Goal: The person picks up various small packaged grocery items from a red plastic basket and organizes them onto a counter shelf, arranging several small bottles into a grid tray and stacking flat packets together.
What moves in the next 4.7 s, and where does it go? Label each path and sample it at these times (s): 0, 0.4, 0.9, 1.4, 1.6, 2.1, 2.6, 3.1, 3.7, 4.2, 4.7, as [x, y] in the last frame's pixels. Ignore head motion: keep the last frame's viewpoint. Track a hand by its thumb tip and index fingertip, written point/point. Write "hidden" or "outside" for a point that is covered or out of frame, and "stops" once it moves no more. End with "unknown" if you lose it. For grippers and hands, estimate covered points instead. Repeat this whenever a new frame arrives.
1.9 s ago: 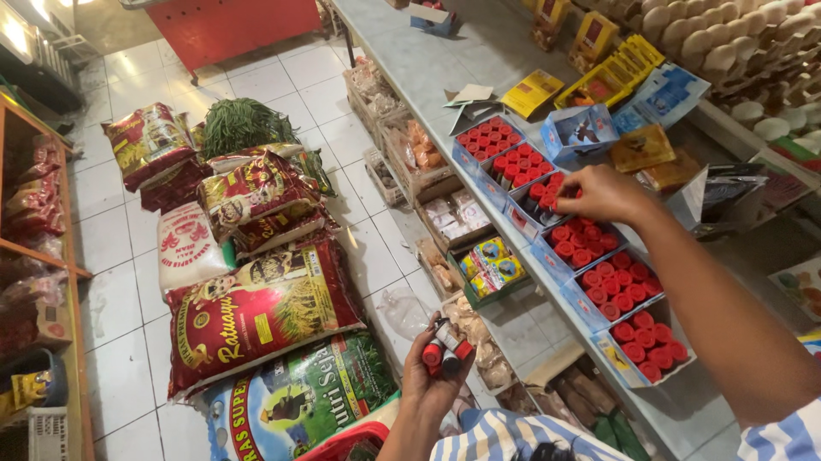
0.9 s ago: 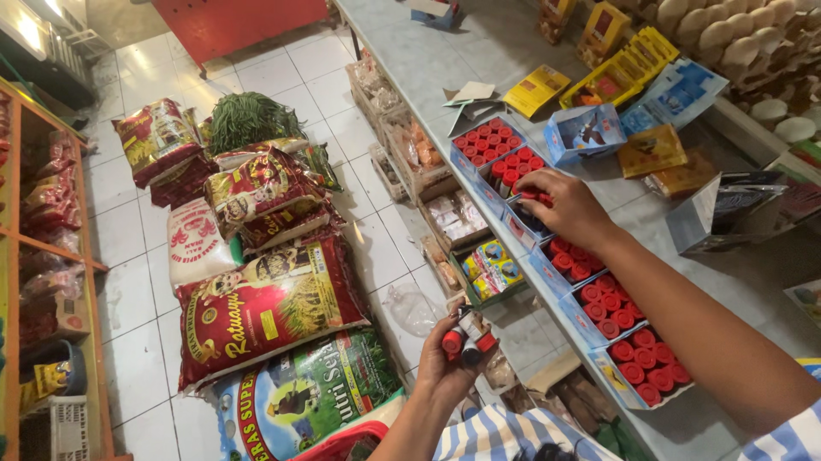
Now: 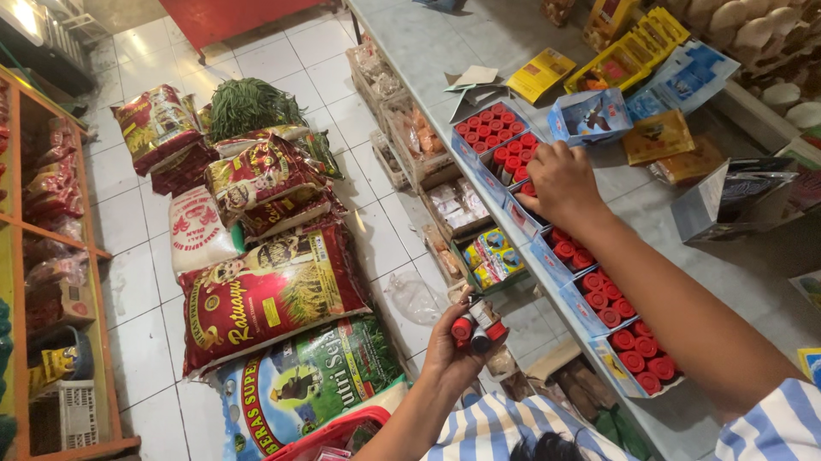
small red-capped bottle: [488, 320] [485, 293] [532, 205] [547, 191] [550, 188] [526, 198] hidden hidden hidden hidden hidden
small red-capped bottle: [462, 330] [466, 308] [480, 293] [484, 291] [487, 293] [489, 293] [496, 287] [547, 201] [540, 201] hidden hidden
small red-capped bottle: hidden hidden hidden hidden hidden hidden hidden [490, 291] [502, 291] [503, 285] [520, 219]
left hand: [464, 308]/[470, 289] [464, 285]/[476, 279] [471, 283]/[474, 272] [477, 283]/[477, 266] [480, 282]/[481, 265] [482, 283]/[483, 267] [491, 273]/[505, 268] [484, 273]/[504, 257] [489, 282]/[497, 266] [499, 282]/[500, 272] [510, 260]/[496, 233]
right hand: [521, 198]/[535, 173] [481, 310]/[467, 272] [531, 207]/[523, 190] [551, 179]/[545, 168] [546, 205]/[541, 181] [528, 205]/[524, 191] [514, 261]/[498, 243] [552, 200]/[544, 192] [537, 214]/[543, 188] [535, 222]/[541, 213] [528, 215]/[519, 204]

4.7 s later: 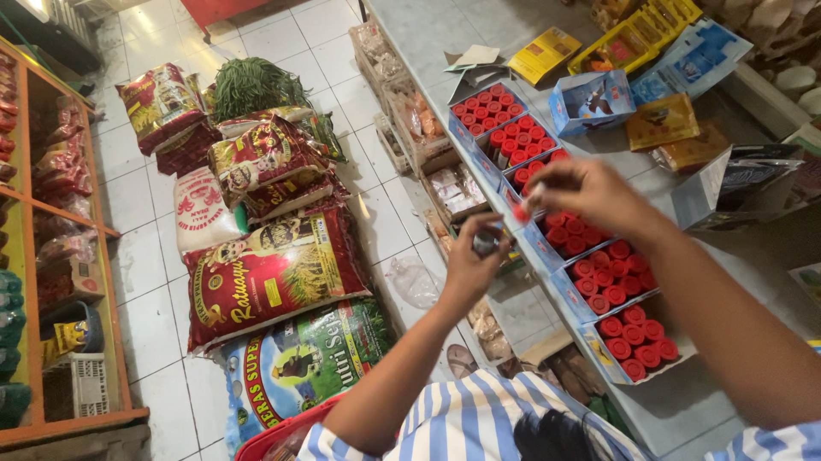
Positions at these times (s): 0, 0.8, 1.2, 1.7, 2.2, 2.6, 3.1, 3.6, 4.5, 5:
small red-capped bottle: [529, 202] [535, 173] [522, 172] [520, 182] hidden hidden hidden hidden hidden hidden
small red-capped bottle: hidden hidden hidden hidden hidden [502, 252] [514, 217] [530, 189] [531, 189] hidden
small red-capped bottle: hidden hidden hidden hidden hidden [484, 248] [483, 239] [512, 240] [520, 242] [519, 243]
left hand: [516, 245]/[502, 216] [508, 246]/[520, 196] [503, 248]/[516, 196] [505, 251]/[515, 198] [511, 257]/[506, 196] [487, 221]/[491, 205] [485, 214]/[488, 184] [519, 248]/[510, 195] stops
right hand: [536, 198]/[528, 187] [534, 174]/[523, 148] [525, 179]/[529, 156] [539, 192]/[521, 175] [528, 197]/[517, 182] [516, 231]/[506, 214] [521, 222]/[511, 197] [533, 196]/[541, 175] [553, 215]/[536, 183] [541, 212]/[521, 193]

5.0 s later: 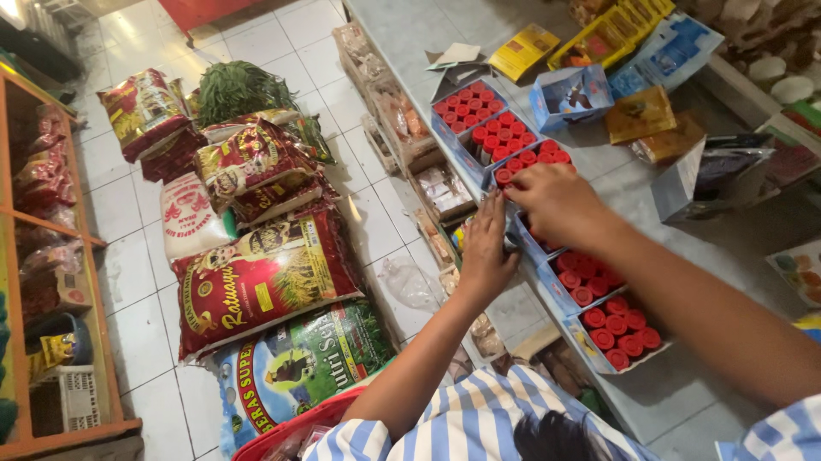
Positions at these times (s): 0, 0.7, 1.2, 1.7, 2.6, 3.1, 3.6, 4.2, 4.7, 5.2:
small red-capped bottle: [509, 243] [505, 243] [521, 246] [534, 242] [547, 202] [557, 173] [554, 198] [544, 212] hidden hidden
left hand: [515, 251]/[500, 195] [516, 250]/[500, 198] [531, 255]/[528, 222] [537, 260]/[536, 235] [533, 257]/[520, 220] [542, 269]/[532, 226] [544, 270]/[539, 233] [546, 277]/[544, 241] [537, 292]/[528, 250] [467, 354]/[448, 328]
right hand: [530, 212]/[511, 194] [484, 164]/[497, 114] [544, 240]/[535, 218] [554, 234]/[551, 232] [558, 199]/[550, 185] [574, 163]/[560, 154] [549, 204]/[552, 178] [539, 227]/[551, 209] [538, 223]/[536, 210] [405, 356]/[405, 340]

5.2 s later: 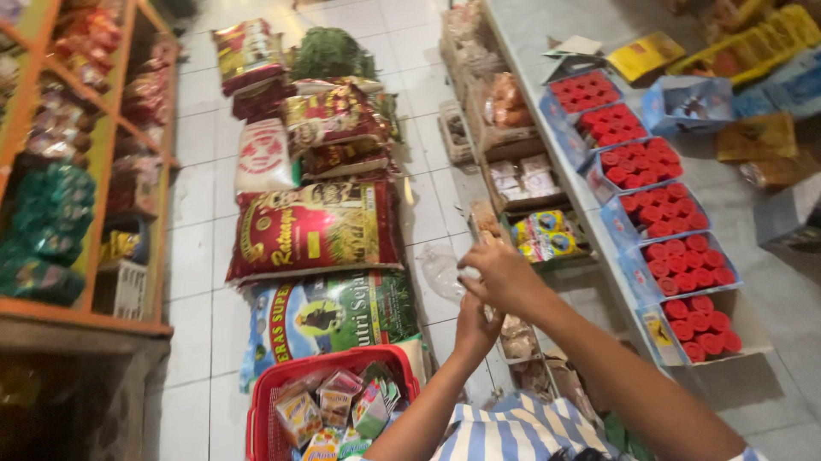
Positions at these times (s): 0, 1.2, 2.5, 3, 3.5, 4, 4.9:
box of pink and green jelly packets: [372, 410] [372, 410] [352, 409] outside outside outside outside
left hand: [506, 309]/[495, 281] outside outside outside/[280, 457] outside/[430, 448] outside/[691, 456] [770, 423]/[792, 374]
right hand: [462, 281]/[464, 270] [407, 456]/[407, 448] [354, 419]/[361, 412] outside outside outside outside

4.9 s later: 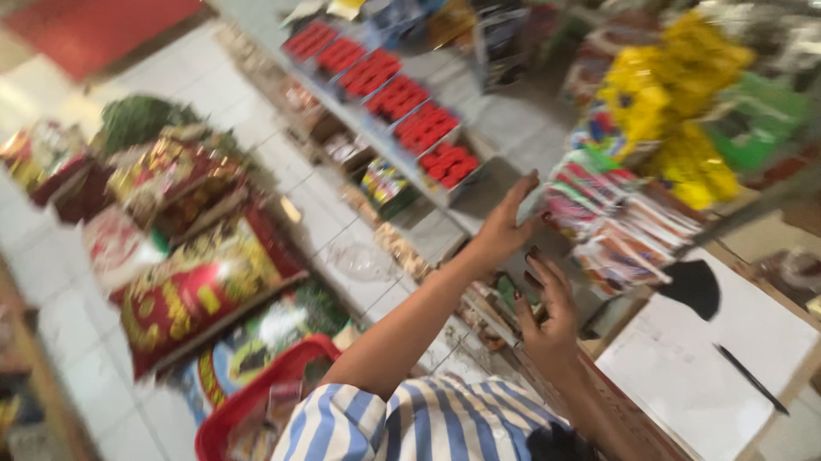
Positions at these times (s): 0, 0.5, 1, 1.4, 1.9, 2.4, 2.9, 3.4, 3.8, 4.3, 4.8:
box of green jelly packets: [298, 446] [298, 446] [298, 446] [298, 446] [337, 433] [335, 431] [341, 422] [496, 349] [624, 126] [614, 148] [610, 151]
box of blue jelly packets: [326, 410] [326, 410] [357, 390] [339, 427] outside outside outside [370, 392] [402, 336] [423, 289] [430, 291]
left hand: [543, 217]/[537, 173] [372, 416]/[361, 402] outside outside outside outside outside [387, 415]/[348, 372] [416, 362]/[381, 317] [438, 313]/[402, 276] [445, 315]/[409, 275]
right hand: [519, 295]/[532, 257] [380, 384]/[366, 365] [370, 398]/[358, 392] [352, 409]/[352, 408] [353, 423]/[350, 410] [341, 429]/[343, 417] [358, 393]/[358, 398] [526, 331]/[513, 317] [671, 115]/[666, 96] [647, 117]/[634, 100] [646, 132]/[646, 124]

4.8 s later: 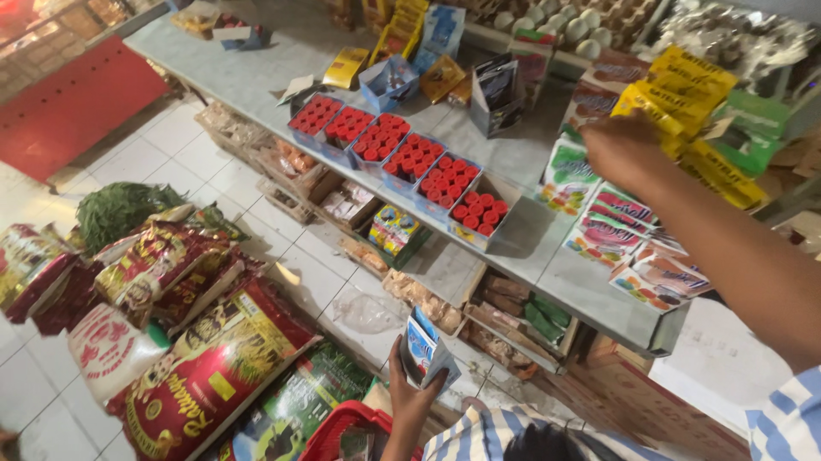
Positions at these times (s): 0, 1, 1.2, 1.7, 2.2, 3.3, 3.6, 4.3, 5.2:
blue carton of red-capped bottles: [314, 118] [314, 118] [314, 118] [314, 118] [308, 97] [258, 71] [258, 71] [258, 71] hidden
blue carton of red-capped bottles: [346, 129] [346, 129] [346, 129] [346, 129] [334, 107] [283, 78] [283, 78] [283, 78] hidden
blue carton of red-capped bottles: [380, 142] [380, 142] [380, 142] [380, 142] [358, 130] [300, 93] [300, 93] [300, 93] hidden
blue carton of red-capped bottles: [412, 161] [412, 161] [412, 161] [412, 161] [388, 152] [323, 108] [323, 108] [323, 108] hidden
blue carton of red-capped bottles: [445, 184] [445, 184] [445, 184] [445, 184] [421, 173] [348, 125] [348, 125] [348, 125] hidden
blue carton of red-capped bottles: [478, 215] [483, 211] [485, 214] [488, 211] [454, 190] [392, 157] [380, 144] [380, 144] hidden
box of blue jelly packets: [425, 350] [409, 373] [410, 357] [316, 170] [300, 128] [368, 300] [390, 270] [517, 142] hidden
left hand: [445, 373]/[400, 337] [431, 398]/[387, 367] [437, 381]/[386, 347] [341, 175]/[295, 185] [318, 127]/[276, 146] [391, 315]/[344, 299] [418, 286]/[367, 265] [531, 174]/[480, 138] outside
right hand: [596, 153]/[595, 146] [491, 246]/[505, 198] [481, 255]/[478, 190] [486, 240]/[497, 188] [443, 218]/[448, 179] [389, 185]/[399, 154] [398, 184]/[408, 144] [524, 256]/[525, 230] [393, 429]/[380, 417]

